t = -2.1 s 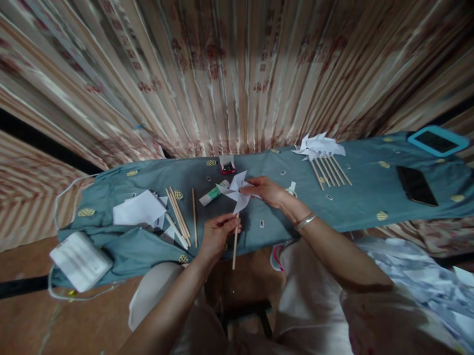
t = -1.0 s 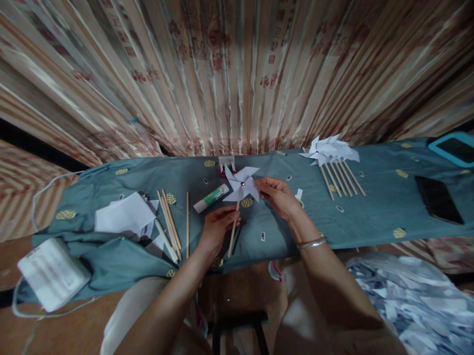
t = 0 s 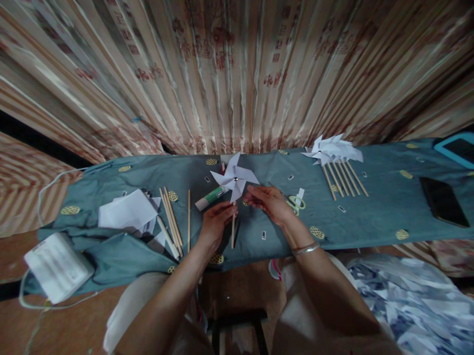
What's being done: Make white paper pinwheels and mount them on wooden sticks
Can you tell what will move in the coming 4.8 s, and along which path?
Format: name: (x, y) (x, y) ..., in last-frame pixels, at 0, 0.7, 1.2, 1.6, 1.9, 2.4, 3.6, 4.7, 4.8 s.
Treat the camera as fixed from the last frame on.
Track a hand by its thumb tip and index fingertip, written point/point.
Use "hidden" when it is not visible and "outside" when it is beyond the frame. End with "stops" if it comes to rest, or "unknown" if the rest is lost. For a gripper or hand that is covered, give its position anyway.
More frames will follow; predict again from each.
white paper pinwheel on wooden stick: (236, 182) (247, 189) (244, 186) (240, 185) (239, 185) (235, 182) (243, 187) (237, 184) (236, 184)
right hand: (248, 187)/(248, 197) (259, 174)/(259, 183) (255, 181)/(257, 185) (250, 185)/(251, 188) (248, 189)/(247, 190) (265, 177)/(266, 186) (253, 184)/(255, 186) (244, 189)/(246, 190) (244, 189)/(246, 190)

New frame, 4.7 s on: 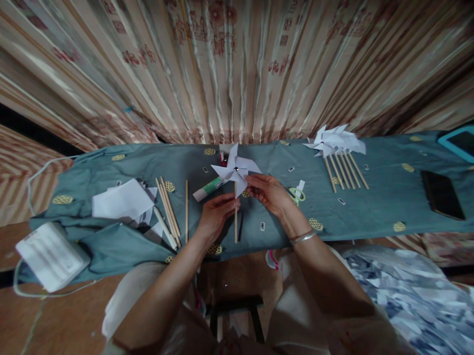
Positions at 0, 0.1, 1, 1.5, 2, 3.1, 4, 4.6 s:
white paper pinwheel on wooden stick: (236, 174) (235, 174) (220, 164) (223, 163) (255, 180) (255, 178) (250, 175) (244, 172)
left hand: (242, 200)/(236, 196) (242, 201)/(237, 196) (233, 194)/(227, 188) (236, 196)/(232, 194) (251, 212)/(247, 208) (249, 210)/(246, 208) (247, 207)/(244, 204) (245, 203)/(240, 201)
right hand: (243, 179)/(245, 181) (243, 179)/(245, 181) (223, 213)/(229, 214) (229, 210)/(235, 214) (268, 164)/(265, 172) (267, 161)/(263, 177) (262, 170)/(259, 177) (253, 176)/(252, 182)

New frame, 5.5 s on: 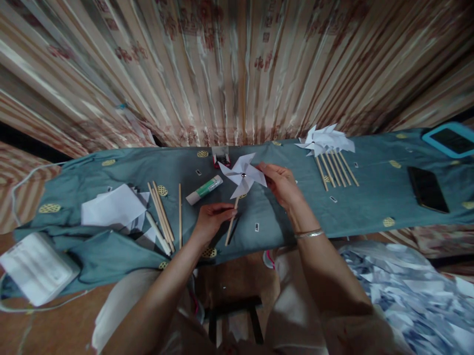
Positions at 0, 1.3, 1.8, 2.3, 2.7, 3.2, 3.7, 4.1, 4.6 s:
white paper pinwheel on wooden stick: (242, 177) (236, 175) (233, 173) (242, 177) (244, 179) (241, 177) (239, 175) (236, 174) (234, 173)
right hand: (259, 163)/(258, 172) (246, 176)/(247, 180) (240, 180)/(240, 186) (267, 158)/(264, 166) (256, 166)/(258, 174) (253, 170)/(256, 172) (251, 173)/(253, 173) (248, 174)/(250, 171) (243, 178)/(245, 175)

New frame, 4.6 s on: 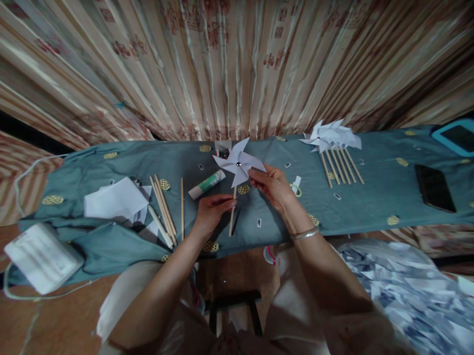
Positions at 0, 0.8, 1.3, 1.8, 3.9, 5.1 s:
white paper pinwheel on wooden stick: (238, 168) (238, 167) (237, 167) (214, 161) (311, 142) (311, 143)
left hand: (239, 200)/(234, 197) (239, 201)/(235, 198) (240, 201)/(235, 197) (228, 195)/(224, 191) (237, 206)/(237, 202) (158, 278)/(153, 292)
right hand: (247, 172)/(249, 170) (242, 176)/(244, 171) (242, 179)/(244, 175) (215, 212)/(227, 217) (315, 167)/(327, 165) (227, 198)/(228, 199)

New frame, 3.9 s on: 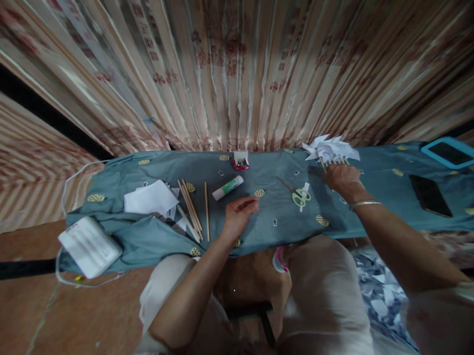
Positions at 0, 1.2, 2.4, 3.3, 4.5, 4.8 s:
white paper square: (154, 197) (154, 197) (155, 197) (181, 194) (246, 212) (246, 212)
left hand: (261, 202)/(258, 200) (222, 238)/(216, 251) (163, 206)/(164, 207) (178, 203)/(178, 203) (254, 234)/(258, 229) (252, 231)/(257, 227)
right hand: (322, 174)/(332, 172) (245, 199)/(245, 201) (246, 200)/(245, 202) (246, 200)/(245, 201) (264, 206)/(258, 199) (269, 200)/(263, 195)

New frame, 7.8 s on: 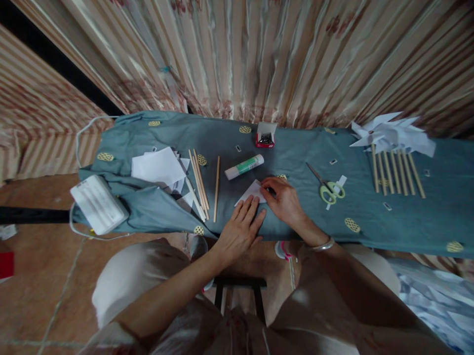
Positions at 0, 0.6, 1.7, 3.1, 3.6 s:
white paper square: (252, 193) (251, 193) (251, 192) (257, 194) (268, 186)
left hand: (260, 236)/(264, 212) (259, 235)/(265, 212) (258, 235)/(265, 212) (242, 234)/(241, 212) (271, 191)/(259, 185)
right hand: (263, 188)/(260, 192) (263, 187)/(261, 192) (262, 187)/(260, 190) (273, 191)/(269, 179) (277, 192)/(275, 173)

